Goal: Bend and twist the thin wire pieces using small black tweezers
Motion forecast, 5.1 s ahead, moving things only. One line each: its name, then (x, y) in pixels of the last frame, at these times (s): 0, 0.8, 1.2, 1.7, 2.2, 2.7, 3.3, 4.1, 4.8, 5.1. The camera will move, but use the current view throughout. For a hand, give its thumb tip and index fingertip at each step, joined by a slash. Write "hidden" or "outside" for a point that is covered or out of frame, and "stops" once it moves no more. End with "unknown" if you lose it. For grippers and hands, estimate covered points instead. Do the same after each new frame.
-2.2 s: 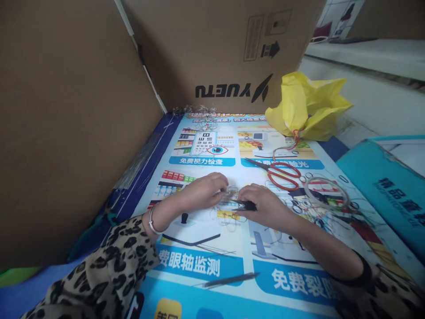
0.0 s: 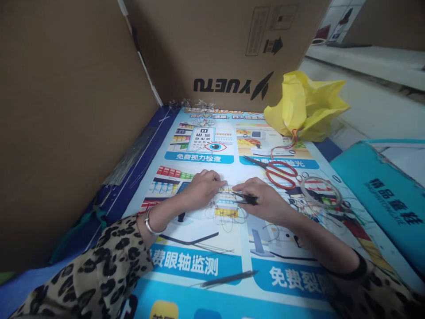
small black pliers with yellow handles: (250, 199) (249, 201) (249, 201) (248, 201) (248, 196) (248, 190) (248, 195) hidden hidden hidden
left hand: (216, 189)/(228, 186) (217, 190)/(228, 187) (219, 198)/(226, 190) (217, 200)/(228, 188) (218, 200)/(227, 188) (220, 207)/(224, 194) (220, 209)/(225, 191) (215, 205)/(224, 190) (213, 213)/(223, 192) (212, 216)/(222, 189)
right hand: (242, 204)/(241, 202) (242, 204)/(235, 202) (242, 205)/(239, 203) (240, 206)/(237, 204) (242, 204)/(226, 189) (244, 199)/(233, 188) (244, 202)/(228, 189) (240, 215)/(223, 196) (240, 213)/(225, 222) (242, 212)/(225, 222)

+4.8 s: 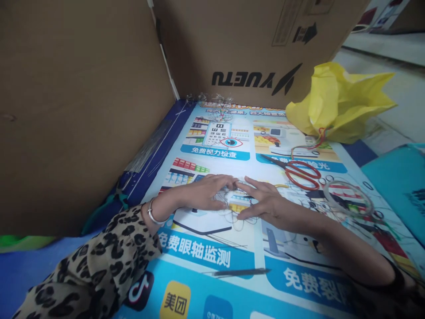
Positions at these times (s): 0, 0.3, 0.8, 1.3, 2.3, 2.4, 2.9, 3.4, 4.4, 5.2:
small black pliers with yellow handles: hidden hidden hidden hidden (261, 193) (261, 193) (252, 178) (257, 177) (253, 180) (249, 180)
looped thin wire frame: (236, 203) (236, 200) (234, 200) (237, 198) (242, 204) (243, 204) (239, 190) (233, 186) stops
left hand: (228, 207)/(239, 187) (226, 210)/(237, 185) (225, 213)/(235, 182) (226, 214)/(237, 180) (239, 219)/(246, 188) (239, 217)/(246, 187) (231, 197)/(240, 173) (217, 168)/(218, 165) (211, 146)/(218, 142) (233, 157)/(236, 147)
right hand: (255, 211)/(239, 217) (256, 210)/(239, 217) (254, 211)/(239, 217) (255, 212)/(242, 206) (270, 200)/(256, 190) (267, 196)/(254, 189) (260, 181)/(247, 174) (261, 183)/(247, 174) (254, 185)/(247, 173) (251, 185)/(248, 175)

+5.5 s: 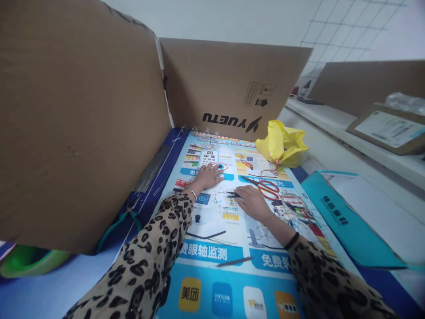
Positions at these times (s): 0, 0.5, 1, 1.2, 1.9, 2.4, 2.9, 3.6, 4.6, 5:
small black pliers with yellow handles: (237, 195) (237, 195) (236, 195) (236, 195) (233, 186) (232, 179) stops
looped thin wire frame: (224, 202) (224, 202) (224, 202) (224, 202) (219, 189) (217, 186) (225, 201) (221, 202) (231, 208) (234, 205)
left hand: (223, 178)/(224, 170) (213, 177)/(217, 168) (209, 174)/(210, 175) (209, 173)/(210, 173) (199, 155)/(202, 153) (209, 178)/(205, 178) (220, 198)/(215, 194) (210, 199)/(211, 193) (239, 235)/(244, 233) (236, 228)/(239, 217)
right hand: (237, 199)/(233, 191) (238, 199)/(234, 191) (237, 198)/(234, 191) (237, 199)/(233, 191) (219, 193)/(216, 183) (235, 176)/(224, 175) (232, 194)/(230, 192) (232, 200)/(230, 195) (236, 196)/(234, 196) (237, 206)/(234, 206)

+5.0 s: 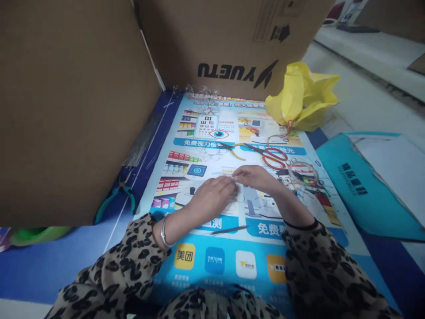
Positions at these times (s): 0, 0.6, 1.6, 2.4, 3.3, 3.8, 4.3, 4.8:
looped thin wire frame: (230, 178) (228, 182) (224, 187) stops
left hand: (232, 201)/(236, 190) (226, 191)/(226, 177) (217, 189)/(219, 190) (219, 216)/(220, 219) (225, 172)/(223, 177) (223, 175)/(222, 177) (219, 169)/(222, 171) (226, 168)/(224, 167)
right hand: (235, 179)/(233, 178) (236, 180)/(234, 182) (241, 223)/(237, 228) (259, 213)/(256, 216) (245, 173)/(242, 177) (238, 173)/(235, 177) (232, 171)/(231, 171) (230, 168)/(232, 168)

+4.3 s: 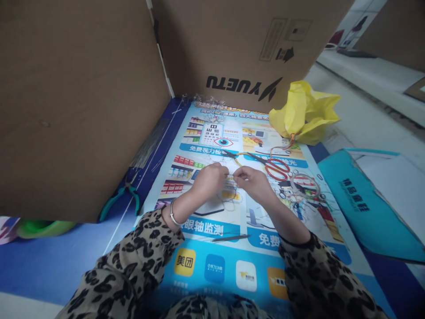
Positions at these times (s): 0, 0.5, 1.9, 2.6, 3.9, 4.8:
small black pliers with yellow handles: (236, 157) (236, 157) (236, 157) (236, 155) (243, 160) (264, 144)
short thin wire piece: (231, 175) (231, 177) (233, 168) (213, 159) (205, 159) (209, 159)
left hand: (223, 175)/(226, 178) (230, 175)/(228, 174) (226, 166)/(224, 168) (210, 153)/(208, 156) (197, 148)/(195, 150) (201, 150)/(199, 153)
right hand: (236, 178)/(234, 179) (234, 176)/(236, 175) (243, 169)/(241, 169) (240, 166)/(237, 153) (241, 164)/(244, 160) (266, 140)/(252, 144)

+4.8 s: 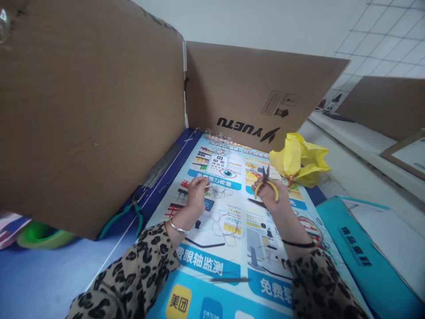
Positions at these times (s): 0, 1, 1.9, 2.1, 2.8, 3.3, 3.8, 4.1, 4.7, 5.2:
small black pliers with yellow handles: (266, 182) (265, 245) (261, 252) (261, 254) (258, 256) (258, 256) (255, 256) (255, 264) (259, 257) (260, 258)
short thin wire piece: (215, 189) (241, 235) (243, 246) (243, 247) (244, 250) (244, 250) (243, 249) (249, 256) (246, 249) (239, 243)
left hand: (210, 179)/(207, 181) (234, 222)/(227, 223) (236, 234)/(230, 236) (237, 235)/(231, 237) (244, 244)/(235, 234) (243, 244)/(236, 236) (246, 245)/(238, 236) (248, 254)/(246, 253) (245, 244)/(249, 247) (236, 239)/(235, 243)
right hand: (267, 179)/(255, 179) (255, 248)/(252, 233) (263, 252)/(262, 243) (264, 253)/(262, 245) (264, 253)/(260, 249) (266, 254)/(259, 249) (256, 260)/(255, 249) (255, 272)/(250, 259) (256, 263)/(254, 255) (264, 259)/(261, 247)

